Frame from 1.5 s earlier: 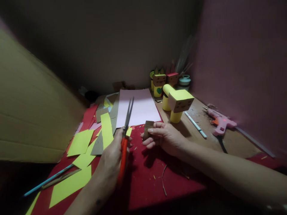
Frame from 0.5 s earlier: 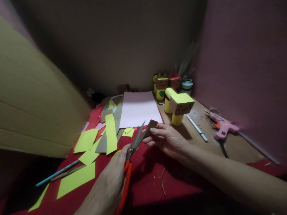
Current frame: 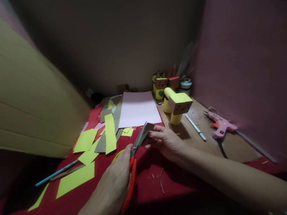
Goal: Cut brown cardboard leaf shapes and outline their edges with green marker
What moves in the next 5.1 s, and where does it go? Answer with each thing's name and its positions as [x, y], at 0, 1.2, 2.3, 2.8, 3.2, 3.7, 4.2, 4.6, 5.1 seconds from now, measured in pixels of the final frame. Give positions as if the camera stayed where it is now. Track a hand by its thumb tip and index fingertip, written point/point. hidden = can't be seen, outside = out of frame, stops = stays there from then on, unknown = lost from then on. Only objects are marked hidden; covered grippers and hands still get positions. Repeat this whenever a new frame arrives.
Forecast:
scissors with red and yellow handles: [133, 152] [129, 135] [119, 138] [113, 139] [119, 148] [127, 162] stops
small brown cardboard piece: [149, 129] [147, 157] [141, 152] [143, 140] [148, 132] [145, 136] stops
left hand: [130, 157]/[134, 146] [142, 146]/[139, 133] [137, 143]/[128, 129] [126, 143]/[124, 136] unknown
right hand: [146, 133]/[147, 132] [143, 156]/[151, 153] [139, 151]/[142, 157] [144, 142]/[149, 144] [146, 133]/[151, 135] [144, 137]/[151, 139] [143, 138]/[149, 140] [143, 138]/[150, 140] [146, 140]/[151, 141]

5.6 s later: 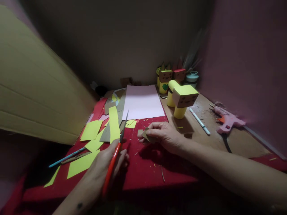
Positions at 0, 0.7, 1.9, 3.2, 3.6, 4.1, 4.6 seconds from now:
scissors with red and yellow handles: [120, 142] [128, 129] [138, 144] hidden [138, 146] [127, 129] [136, 127]
small brown cardboard piece: [146, 135] [146, 140] [154, 118] [152, 124] [151, 126] [148, 133] [149, 146]
left hand: [130, 146]/[131, 148] [144, 136]/[138, 125] [140, 147]/[141, 134] unknown
right hand: [145, 133]/[150, 136] [143, 139]/[147, 142] [151, 121]/[152, 121] [150, 125]/[149, 123] [149, 127]/[150, 126] [145, 134]/[151, 134] [147, 147]/[151, 148]

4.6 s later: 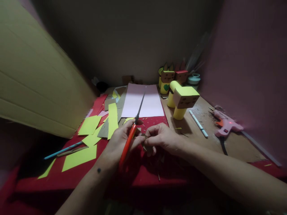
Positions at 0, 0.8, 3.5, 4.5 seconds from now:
scissors with red and yellow handles: [135, 124] [126, 123] [135, 148] [122, 133]
small brown cardboard piece: [147, 144] [143, 130] [149, 124] [150, 123]
left hand: [149, 135]/[144, 126] [143, 129]/[136, 121] [134, 157]/[138, 142] [131, 140]/[130, 137]
right hand: [144, 145]/[149, 146] [144, 132]/[149, 132] [149, 124]/[148, 123] [148, 124]/[148, 124]

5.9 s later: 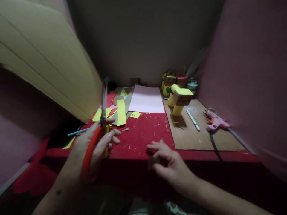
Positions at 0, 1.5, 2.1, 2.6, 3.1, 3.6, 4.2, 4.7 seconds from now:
scissors with red and yellow handles: [102, 124] [140, 119] [136, 118] [138, 119] [140, 128] [143, 136] [144, 137] [143, 139]
left hand: [118, 129]/[115, 122] [155, 127]/[149, 115] [152, 123]/[143, 114] [155, 124]/[144, 115] unknown
right hand: [154, 164]/[153, 165] [157, 128]/[158, 125] [159, 122]/[156, 124] [154, 126]/[155, 128] [159, 126]/[159, 124] [161, 127]/[162, 122] [161, 128]/[162, 125] [160, 129]/[159, 124]

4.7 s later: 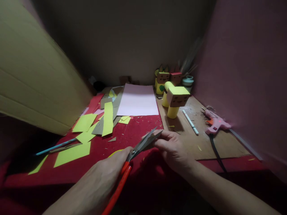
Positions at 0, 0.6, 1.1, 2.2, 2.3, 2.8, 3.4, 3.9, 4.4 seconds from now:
scissors with red and yellow handles: [130, 157] [128, 159] [114, 145] [139, 141] [139, 139] [124, 148] [135, 152] stops
small brown cardboard piece: [150, 141] [149, 142] [144, 147] hidden hidden [149, 128] [152, 128] stops
left hand: [132, 166]/[141, 159] [127, 174]/[136, 171] [123, 154]/[121, 142] [146, 165]/[148, 147] [148, 164]/[147, 146] [129, 155]/[127, 144] [128, 169]/[134, 145] [126, 169]/[133, 143] [128, 167]/[135, 145]
right hand: [151, 143]/[149, 138] [149, 144]/[147, 140] [146, 144]/[147, 142] [152, 165]/[148, 172] [150, 163]/[147, 169] [146, 129]/[148, 129] [150, 128]/[151, 123] [150, 127]/[152, 122] [151, 127]/[154, 123]

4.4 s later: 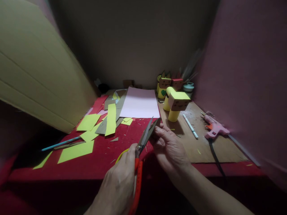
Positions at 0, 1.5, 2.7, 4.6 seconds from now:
scissors with red and yellow handles: [138, 152] hidden [130, 156] [112, 146]
small brown cardboard piece: [155, 129] [144, 133] [144, 136] [140, 139]
right hand: [153, 128]/[156, 124] [143, 134]/[146, 134] [144, 136]/[146, 135] [138, 140]/[143, 139]

